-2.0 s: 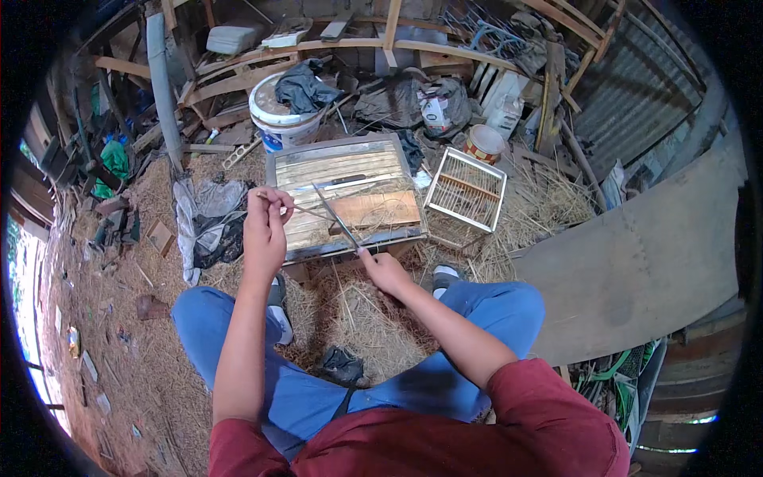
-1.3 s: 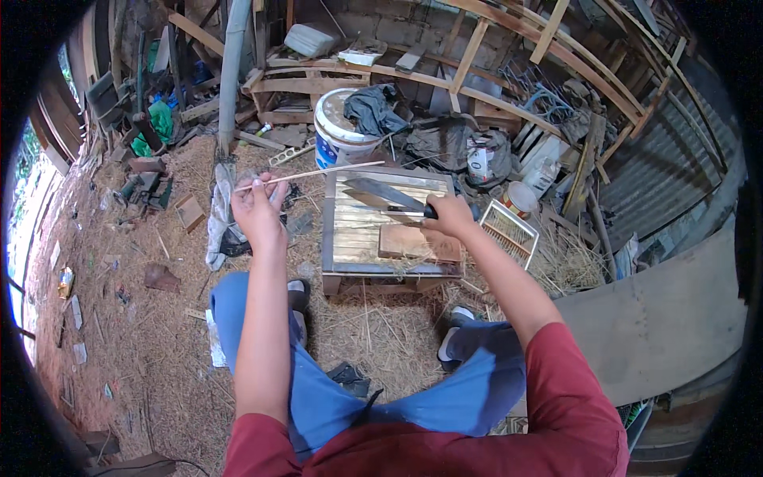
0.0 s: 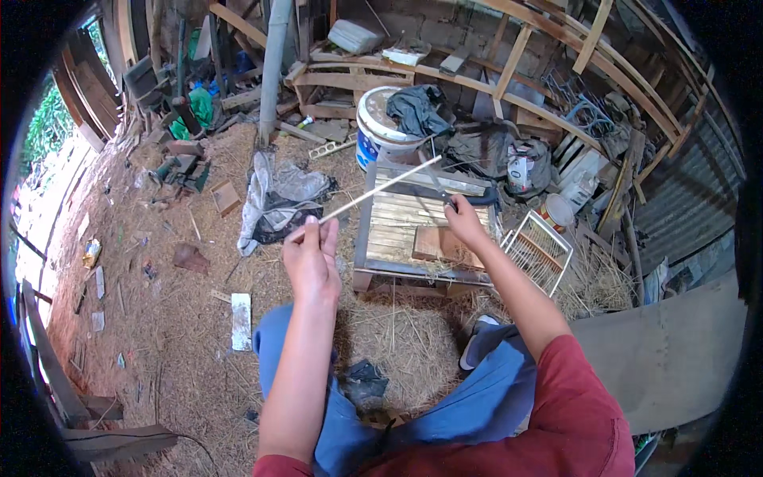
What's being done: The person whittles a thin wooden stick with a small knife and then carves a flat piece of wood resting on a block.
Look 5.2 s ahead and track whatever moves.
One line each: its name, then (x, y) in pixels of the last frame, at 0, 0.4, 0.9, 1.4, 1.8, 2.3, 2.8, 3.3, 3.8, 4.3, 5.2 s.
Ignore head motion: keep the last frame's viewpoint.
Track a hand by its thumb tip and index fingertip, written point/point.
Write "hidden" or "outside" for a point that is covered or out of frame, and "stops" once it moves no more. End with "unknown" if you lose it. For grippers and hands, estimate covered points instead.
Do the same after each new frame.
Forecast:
thin wooden stick: (365, 197) (391, 250) (461, 364) (448, 417) (415, 428) (426, 438) (433, 451) (411, 457) outside (395, 476) outside
small knife with pointed silver blade: (438, 185) (471, 212) (535, 310) (522, 335) (433, 361) (425, 392) (400, 425) (374, 433) (376, 455) (403, 423) (363, 450)
left hand: (310, 217)/(311, 226) (322, 264)/(322, 271) (388, 384)/(385, 387) (408, 455)/(416, 457) (393, 458)/(400, 461) (395, 468)/(402, 470) outside outside outside outside outside
right hand: (445, 206)/(447, 202) (459, 224)/(454, 222) (527, 344)/(520, 338) (521, 392)/(499, 392) (455, 425)/(437, 418) (444, 446)/(431, 436) outside/(428, 462) outside/(418, 471) outside outside/(437, 469) outside

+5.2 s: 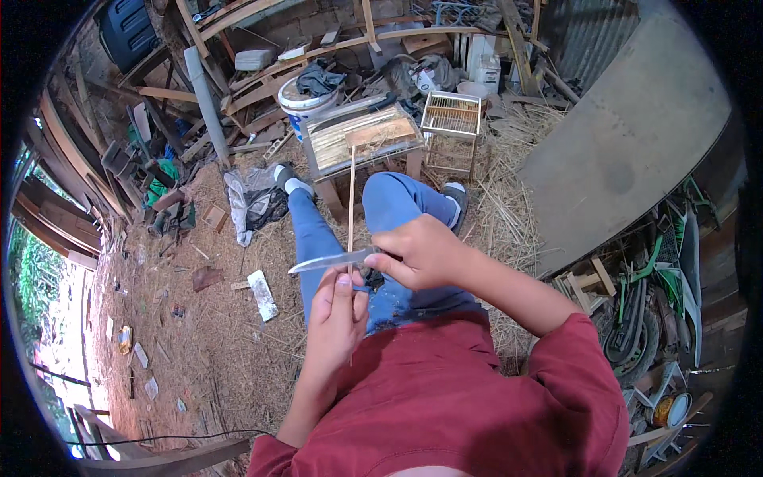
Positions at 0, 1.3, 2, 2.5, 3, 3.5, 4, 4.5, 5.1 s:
thin wooden stick: (351, 233) (358, 251) (350, 228) (350, 224) (357, 238) (353, 233) (355, 226) (352, 233) (365, 242)
small knife with pointed silver blade: (346, 259) hidden (344, 255) (347, 256) (402, 138) (355, 219) (345, 266) (388, 175) (377, 193)
left hand: (344, 272)/(362, 285) (347, 297)/(357, 311) (344, 275)/(355, 288) (344, 274)/(360, 287) (350, 286)/(360, 299) (348, 284)/(359, 294) (349, 277)/(357, 287) (349, 278)/(359, 291) (353, 284)/(363, 301)
right hand: (369, 261)/(395, 256) (431, 122)/(431, 137) (369, 252)/(398, 248) (373, 258)/(400, 256) (415, 153)/(430, 171) (384, 220)/(408, 222) (369, 269)/(399, 262) (403, 184)/(417, 197) (419, 160)/(433, 181)

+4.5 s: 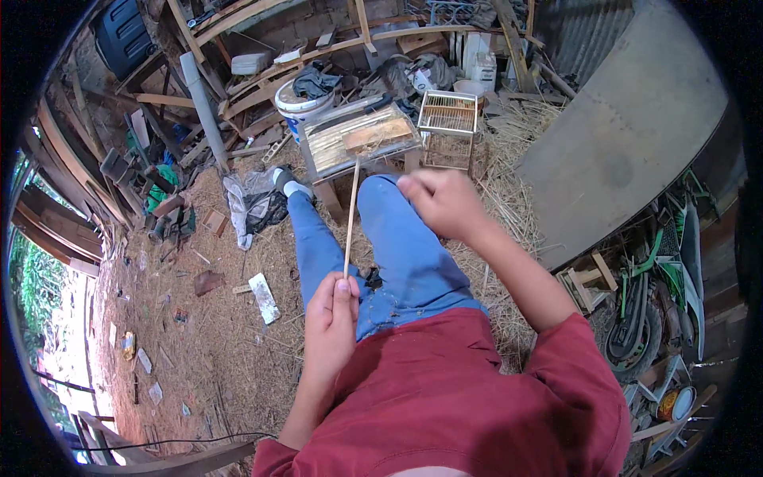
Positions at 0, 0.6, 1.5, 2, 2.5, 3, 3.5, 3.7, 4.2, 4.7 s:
thin wooden stick: (349, 235) (362, 243) (360, 256) (356, 240) (356, 242) (361, 230) (357, 231) (362, 226) (352, 229) (353, 230)
small knife with pointed silver blade: (384, 176) (373, 194) (357, 223) (374, 193) (391, 166) (347, 267) (381, 194) (356, 257) (358, 215) hidden
right hand: (399, 184)/(414, 197) (414, 161)/(429, 181) (384, 229)/(408, 230) (421, 165)/(432, 182) (403, 195)/(422, 201) (371, 273)/(402, 265) (404, 208)/(425, 216) (378, 256)/(408, 251) (380, 230)/(407, 229) (416, 160)/(431, 181)

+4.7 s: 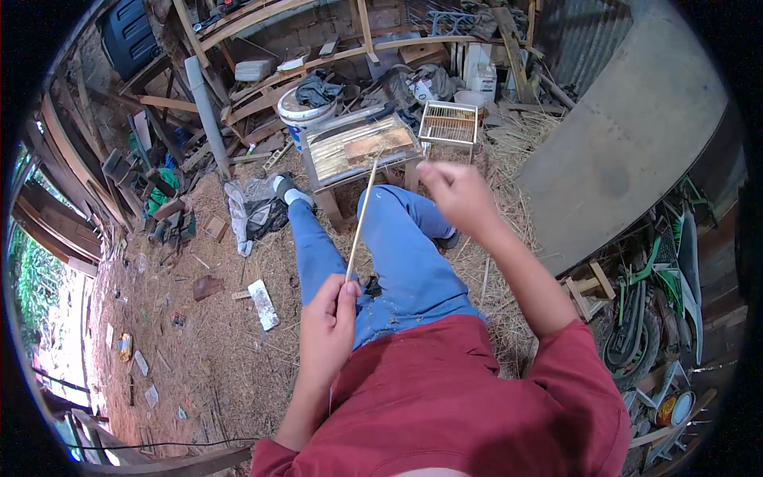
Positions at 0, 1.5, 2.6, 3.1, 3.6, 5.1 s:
thin wooden stick: (358, 236) (346, 223) (351, 233) (359, 226) (359, 233) (367, 208)
small knife with pointed silver blade: hidden (359, 226) (395, 179) (376, 176) (371, 180) (366, 192)
left hand: (354, 286)/(363, 297) (337, 276)/(347, 287) (344, 282)/(357, 288) (347, 278)/(359, 287) (344, 280)/(351, 292) (350, 263)/(357, 277)
right hand: (421, 169)/(434, 190) (375, 230)/(407, 227) (403, 183)/(408, 201) (394, 200)/(396, 205) (383, 217)/(394, 221) (384, 214)/(397, 223)

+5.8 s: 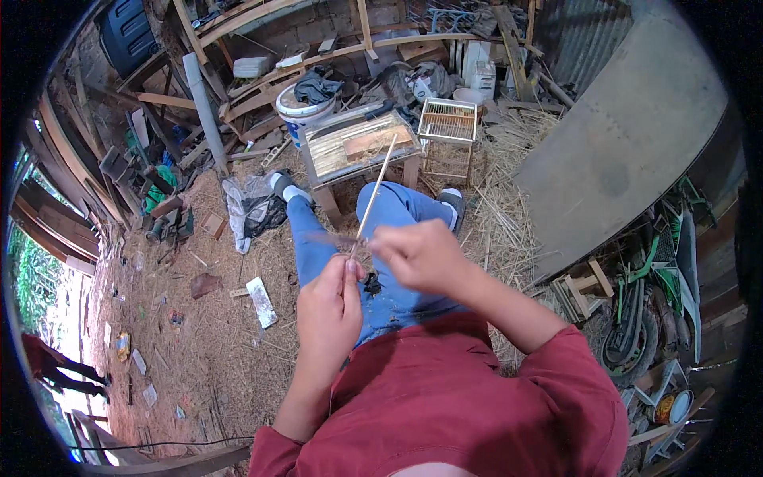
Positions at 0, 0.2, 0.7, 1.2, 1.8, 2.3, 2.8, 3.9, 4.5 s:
thin wooden stick: (368, 209) (364, 207) (311, 244) (270, 216) (331, 224) (315, 179) (322, 171) (353, 189) (360, 187)
small knife with pointed silver blade: (351, 242) (341, 251) (406, 165) (374, 203) (420, 165) (426, 165) (344, 227) (374, 198) (347, 242)
left hand: (350, 263)/(355, 274) (348, 265)/(355, 274) (309, 234)/(319, 231) (277, 222)/(283, 213) (286, 237)/(280, 225) (306, 241)/(319, 251) (319, 239)/(333, 247) (341, 254)/(356, 265) (345, 258)/(356, 268)
right hand: (373, 242)/(390, 250) (369, 249)/(385, 254) (406, 193)/(402, 212) (365, 232)/(369, 245) (412, 202)/(414, 209) (432, 186)/(428, 188) (372, 234)/(383, 224) (396, 198)/(407, 200) (370, 246)/(394, 236)

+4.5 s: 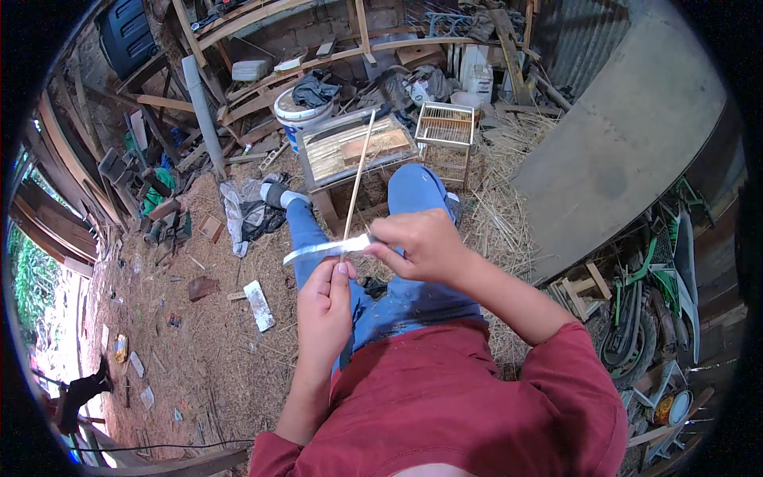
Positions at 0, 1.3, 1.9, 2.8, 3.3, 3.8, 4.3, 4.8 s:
thin wooden stick: (356, 191) (365, 202) (372, 214) (376, 211) (364, 194) (360, 197) (357, 204) (361, 191)
small knife with pointed silver blade: (343, 246) hidden (446, 127) (442, 131) (349, 241) (357, 221) (415, 150) (346, 256)
left hand: (341, 261)/(353, 272) (349, 276)/(360, 281) (350, 283)/(360, 290) (347, 282)/(356, 291) (342, 271)/(351, 275) (343, 268)/(356, 278) (341, 273)/(355, 287) (343, 264)/(357, 280)
right hand: (367, 250)/(391, 240) (413, 193)/(421, 195) (448, 147)/(451, 151) (438, 147)/(443, 150) (376, 235)/(396, 229) (385, 220)/(402, 220) (419, 161)/(426, 163) (372, 260)/(393, 254)

